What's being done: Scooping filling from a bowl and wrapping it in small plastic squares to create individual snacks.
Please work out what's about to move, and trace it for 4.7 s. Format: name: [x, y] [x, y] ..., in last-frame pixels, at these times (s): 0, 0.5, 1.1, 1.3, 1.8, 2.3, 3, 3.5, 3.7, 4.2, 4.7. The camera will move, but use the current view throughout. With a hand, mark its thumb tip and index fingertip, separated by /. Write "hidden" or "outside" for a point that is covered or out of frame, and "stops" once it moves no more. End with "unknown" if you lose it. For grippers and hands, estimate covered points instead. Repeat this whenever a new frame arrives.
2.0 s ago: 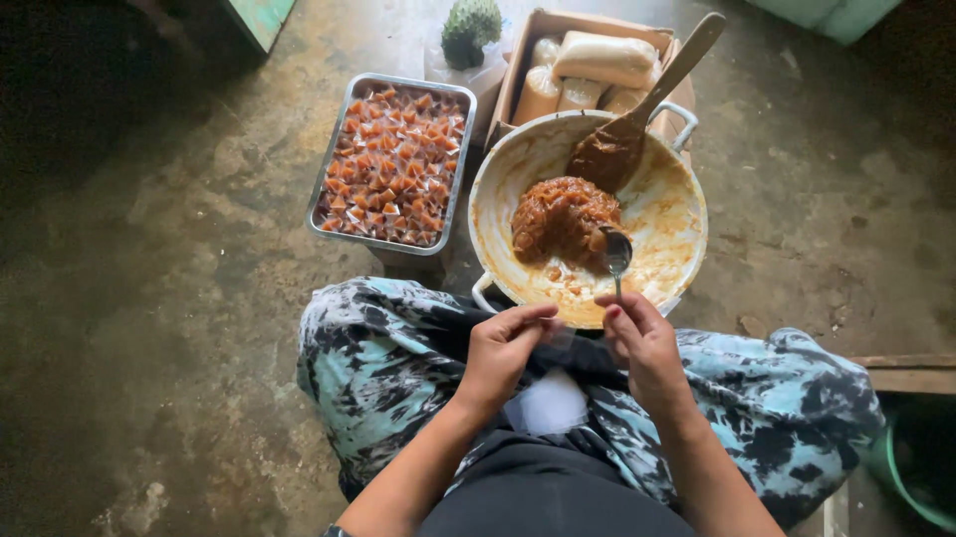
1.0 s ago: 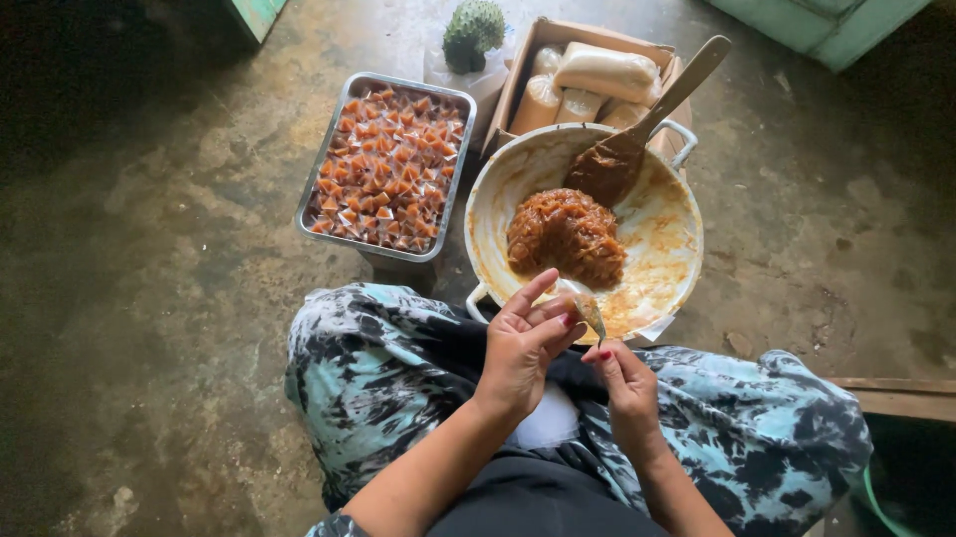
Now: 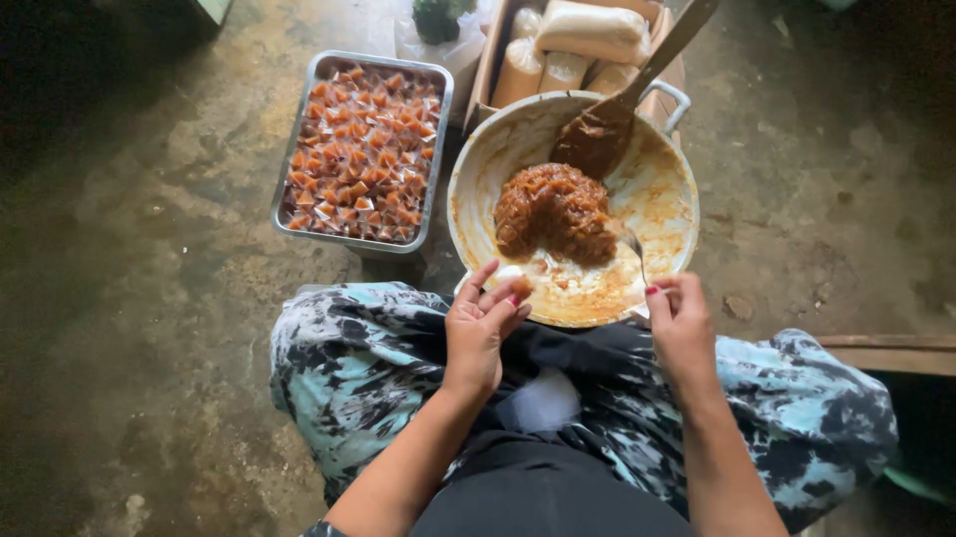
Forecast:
small metal spoon: [638, 254] [617, 274] [646, 296] stops
small plastic wrapper with filling: [514, 285] [506, 285] [509, 291] [513, 293] [545, 304] [560, 318] [575, 321] [599, 317] [604, 322] [612, 337] [609, 335]
left hand: [517, 301]/[495, 263] [509, 302]/[486, 264] [511, 307]/[491, 273] [511, 306]/[493, 273] [523, 314]/[515, 275] [538, 308]/[542, 302] [570, 338]/[572, 302] [581, 326]/[582, 301] [590, 338]/[593, 304] [593, 344]/[602, 323] [601, 353]/[605, 329]
right hand: [648, 288]/[653, 288] [623, 274]/[624, 272] outside outside [582, 299]/[572, 284] [580, 328]/[569, 306] [592, 333]/[579, 286] [609, 338]/[607, 338] [617, 341]/[632, 314] [625, 341]/[573, 284] [616, 338]/[591, 275]

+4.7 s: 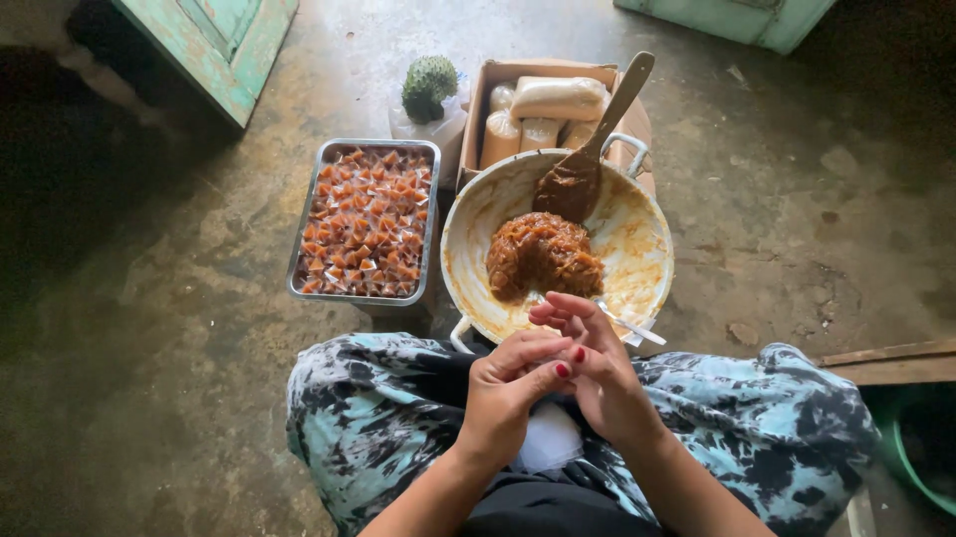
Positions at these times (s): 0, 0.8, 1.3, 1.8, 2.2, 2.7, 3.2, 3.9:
left hand: [566, 369]/[568, 347] [561, 357]/[568, 349] [552, 338]/[551, 332] [554, 336]/[558, 322] [566, 352]/[568, 336] [574, 348]/[571, 339] [530, 326]/[550, 323] [574, 354]/[570, 343]
right hand: [576, 353]/[553, 301] [583, 351]/[585, 365] [587, 357]/[582, 321] [574, 349]/[571, 330] [585, 354]/[584, 345] [586, 351]/[584, 342] [593, 329]/[579, 334] [597, 354]/[590, 345]

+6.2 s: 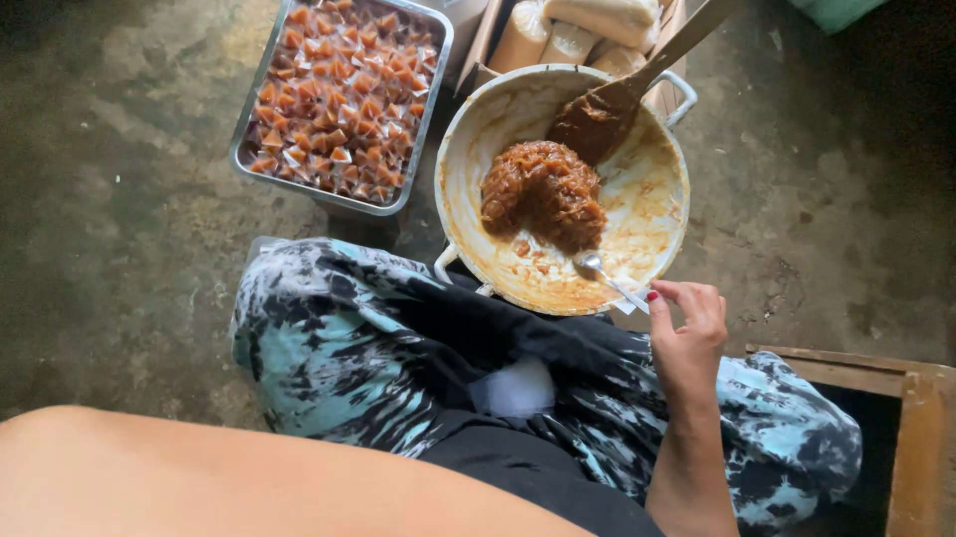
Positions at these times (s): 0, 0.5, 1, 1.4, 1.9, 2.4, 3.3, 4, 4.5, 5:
small metal spoon: [611, 280] [604, 276] [579, 255] [533, 203] [531, 210] [534, 210] [535, 230] [542, 244] [529, 253] [538, 249]
right hand: [651, 294]/[652, 287] [624, 318]/[634, 308] [591, 277]/[596, 268] [549, 238]/[537, 205] [554, 242]/[537, 214] [558, 242]/[540, 213] [568, 253]/[547, 235] [571, 256]/[552, 250] [549, 264]/[533, 255] [556, 275]/[540, 264]

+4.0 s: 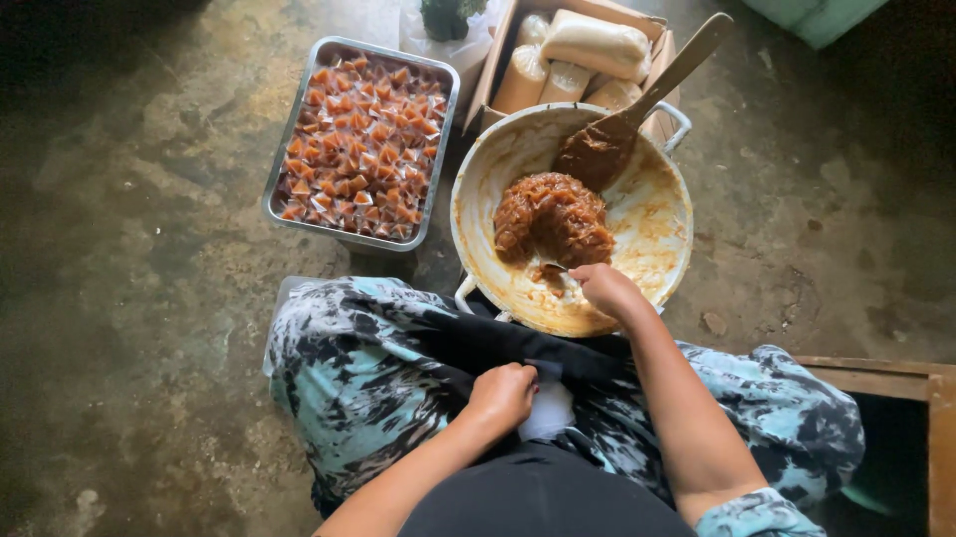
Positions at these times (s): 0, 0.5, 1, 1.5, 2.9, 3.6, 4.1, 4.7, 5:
small metal spoon: [560, 268] [547, 277] [557, 273] [540, 277] [535, 281] [522, 278] [530, 288] [610, 294] [617, 296]
left hand: [535, 388]/[529, 387] [537, 391]/[531, 389] [535, 390]/[532, 387] [533, 387]/[529, 385] [534, 392]/[544, 396] [530, 397]/[553, 378] [540, 381]/[555, 380] [542, 325]/[545, 289] [549, 327]/[551, 289]
right hand: [588, 279]/[569, 274] [567, 287]/[551, 279] [576, 297]/[560, 288] [565, 291]/[549, 282] [558, 298]/[543, 292] [554, 308]/[534, 284] [556, 300]/[540, 296] [629, 339]/[619, 303] [632, 344]/[625, 308]

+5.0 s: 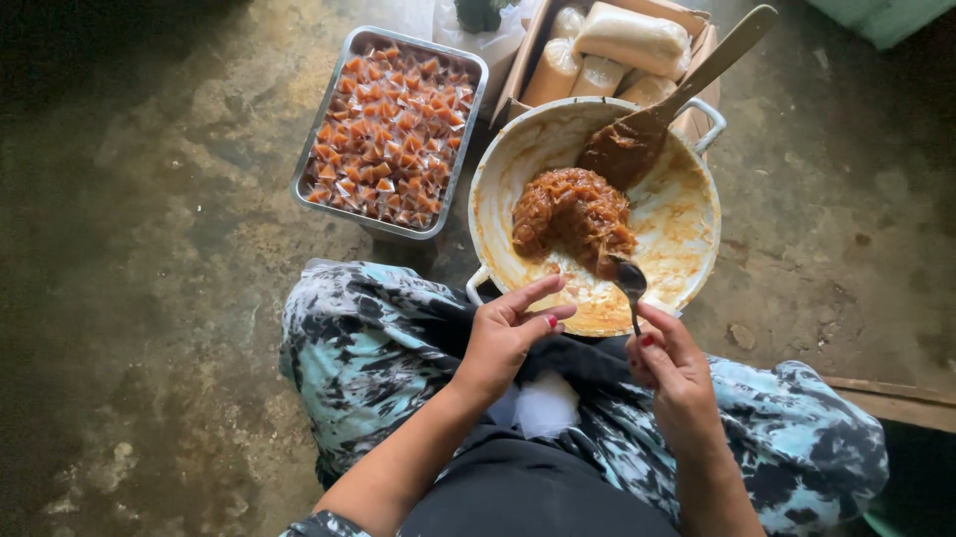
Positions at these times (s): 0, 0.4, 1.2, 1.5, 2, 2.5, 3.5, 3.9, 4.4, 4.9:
small metal spoon: [632, 294] [603, 331] [614, 384] [618, 389] [669, 284] [624, 295] [707, 387] stops
small plastic wrapper with filling: [559, 295] [578, 296] [573, 315] [569, 316] [568, 322] [557, 317] [569, 332] [568, 348] [577, 330] [589, 335]
left hand: [557, 320]/[562, 282] [571, 323]/[562, 268] [562, 339]/[552, 269] [559, 332]/[549, 271] [557, 338]/[552, 279] [545, 331]/[545, 281] [548, 325]/[561, 313] [572, 373]/[576, 333] [581, 348]/[584, 325] [570, 328]/[584, 317]
right hand: [643, 344]/[638, 307] [620, 364]/[615, 336] [635, 377]/[630, 354] [663, 371]/[646, 351] [692, 302]/[692, 279] [645, 295]/[649, 291] [600, 341]/[578, 317] [594, 371]/[587, 333] [602, 364]/[601, 363] [622, 340]/[620, 334]

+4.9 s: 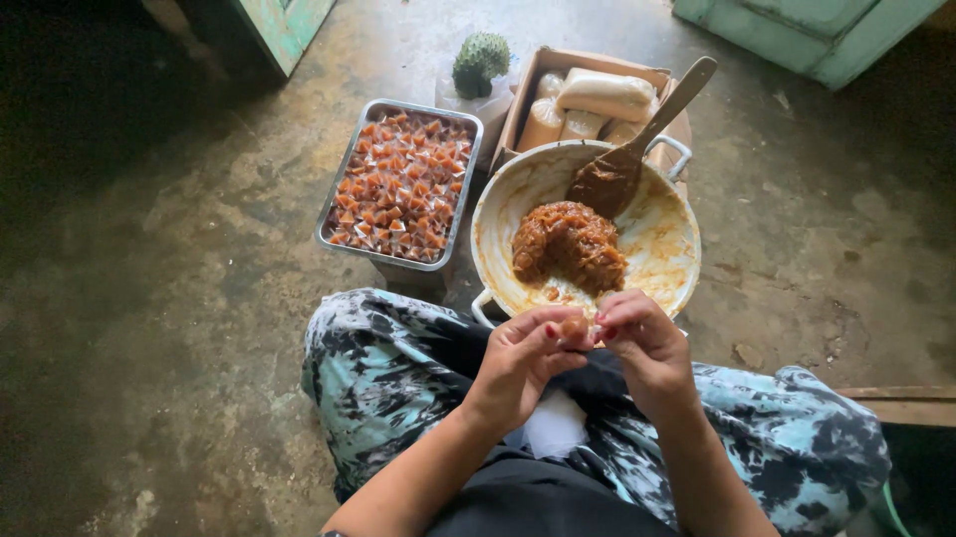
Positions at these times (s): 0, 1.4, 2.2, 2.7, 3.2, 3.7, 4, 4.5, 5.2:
small plastic wrapper with filling: [578, 330] [592, 354] [577, 323] [582, 355] [586, 333] [593, 326] stops
left hand: [560, 324]/[574, 315] [581, 359]/[586, 340] [552, 334]/[571, 322] [571, 336]/[573, 337] [566, 318]/[578, 306] [575, 322]/[586, 309] [580, 332]/[584, 317] [586, 345]/[586, 326] [590, 346]/[589, 333]
right hand: [607, 331]/[605, 325] [603, 351]/[552, 307] [587, 340]/[591, 334] [598, 335]/[596, 344] [598, 343]/[592, 317] [602, 340]/[602, 319] [600, 340]/[601, 328] [608, 349]/[608, 332] [607, 348]/[606, 344]

